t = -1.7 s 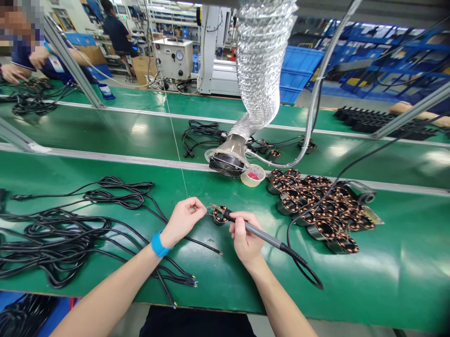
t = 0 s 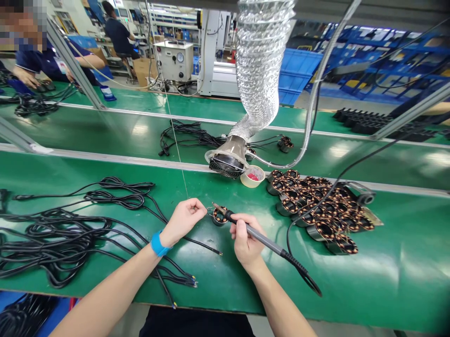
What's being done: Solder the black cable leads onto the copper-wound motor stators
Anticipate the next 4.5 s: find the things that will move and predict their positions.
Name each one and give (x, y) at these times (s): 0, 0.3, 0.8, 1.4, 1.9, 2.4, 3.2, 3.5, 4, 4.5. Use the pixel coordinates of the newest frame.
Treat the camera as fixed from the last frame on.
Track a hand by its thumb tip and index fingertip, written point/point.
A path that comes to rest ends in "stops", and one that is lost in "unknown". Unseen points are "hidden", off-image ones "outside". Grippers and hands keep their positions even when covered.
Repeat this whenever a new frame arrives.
gray soldering iron: (256, 234) (252, 235) (242, 234) (240, 235) (240, 236) (241, 236) (240, 236) (240, 235) (235, 234) (235, 233)
left hand: (209, 211)/(205, 214) (207, 209)/(204, 214) (210, 208)/(209, 214) (212, 210)/(208, 214) (214, 211)/(211, 216) (214, 217)/(207, 223) (215, 216)/(207, 229) (213, 217)/(207, 222) (213, 210)/(208, 224) (213, 210)/(205, 225)
right hand: (238, 220)/(230, 218) (236, 220)/(229, 215) (229, 221)/(223, 213) (228, 221)/(223, 213) (227, 222)/(222, 214) (228, 222)/(223, 214) (228, 222)/(223, 213) (228, 221)/(224, 212) (223, 218)/(221, 212) (223, 218)/(220, 211)

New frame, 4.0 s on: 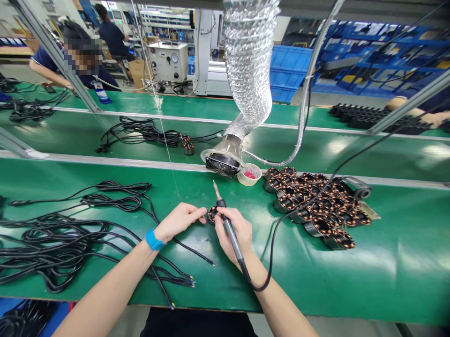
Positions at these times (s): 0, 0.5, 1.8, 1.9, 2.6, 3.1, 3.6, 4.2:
gray soldering iron: (231, 232) (230, 232) (219, 227) (219, 228) (219, 228) (216, 230) (220, 230) (243, 249)
left hand: (209, 209)/(205, 223) (209, 210)/(202, 225) (209, 210)/(202, 226) (209, 210)/(202, 225) (206, 216)/(200, 220) (207, 218)/(200, 221) (203, 216)/(200, 222) (203, 218)/(195, 222)
right hand: (219, 217)/(216, 211) (219, 217)/(216, 210) (212, 221)/(207, 209) (212, 220)/(206, 209) (210, 221)/(206, 209) (210, 223)/(203, 212) (213, 221)/(208, 210) (225, 232)/(218, 235)

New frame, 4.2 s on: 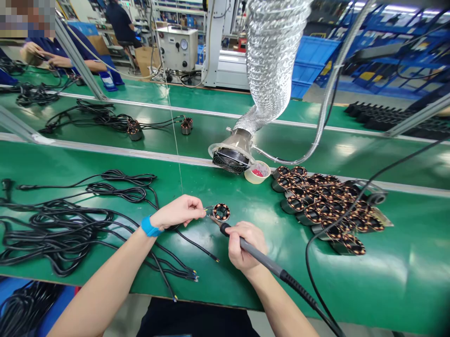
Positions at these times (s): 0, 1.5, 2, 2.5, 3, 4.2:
right hand: (233, 231)/(225, 233) (232, 231)/(224, 233) (233, 231)/(225, 234) (233, 232)/(225, 235) (234, 234)/(227, 235) (239, 226)/(233, 222)

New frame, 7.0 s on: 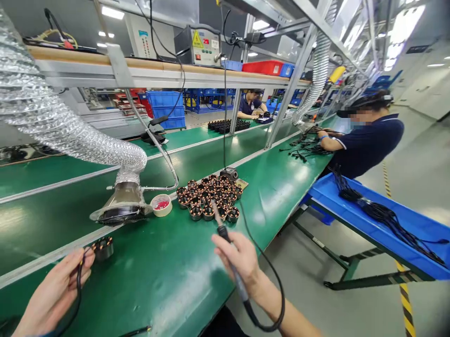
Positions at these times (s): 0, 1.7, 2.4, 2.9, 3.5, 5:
gray soldering iron: (231, 257) (154, 280) (149, 265) (152, 265) (150, 268) (134, 259)
copper-wound motor stator: (103, 248) (108, 236) stops
copper-wound motor stator: hidden (141, 278) (135, 271) (137, 271) (135, 273) (123, 268)
black cable with leads: (79, 290) outside stops
left hand: (93, 246)/(94, 246) (120, 277)/(123, 286) (118, 269)/(124, 285) (120, 271)/(129, 280) (122, 266)/(130, 274) (107, 273)/(117, 271)
right hand: (219, 246)/(210, 237) (146, 283)/(132, 282) (138, 279)/(128, 267) (141, 278)/(132, 266) (138, 282)/(128, 269) (116, 264)/(113, 257)

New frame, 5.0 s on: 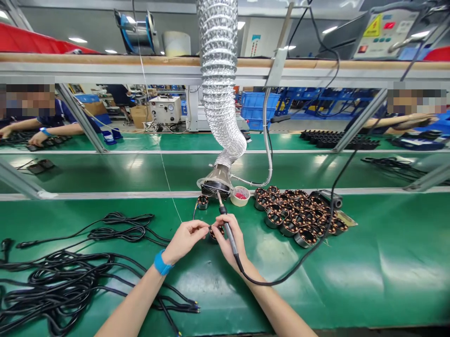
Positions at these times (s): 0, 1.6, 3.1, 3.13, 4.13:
gray soldering iron: (229, 231) (246, 240) hidden hidden (245, 243)
left hand: (210, 229)/(211, 232) (203, 226)/(202, 232) stops
right hand: (215, 227)/(216, 220) (232, 230)/(222, 235) unknown

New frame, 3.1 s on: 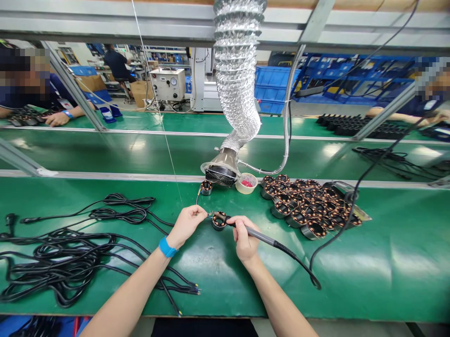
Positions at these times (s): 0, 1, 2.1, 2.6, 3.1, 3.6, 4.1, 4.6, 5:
gray soldering iron: hidden (252, 234) (252, 235) (251, 236) (232, 226) (225, 226) (240, 227) (253, 237) (252, 235)

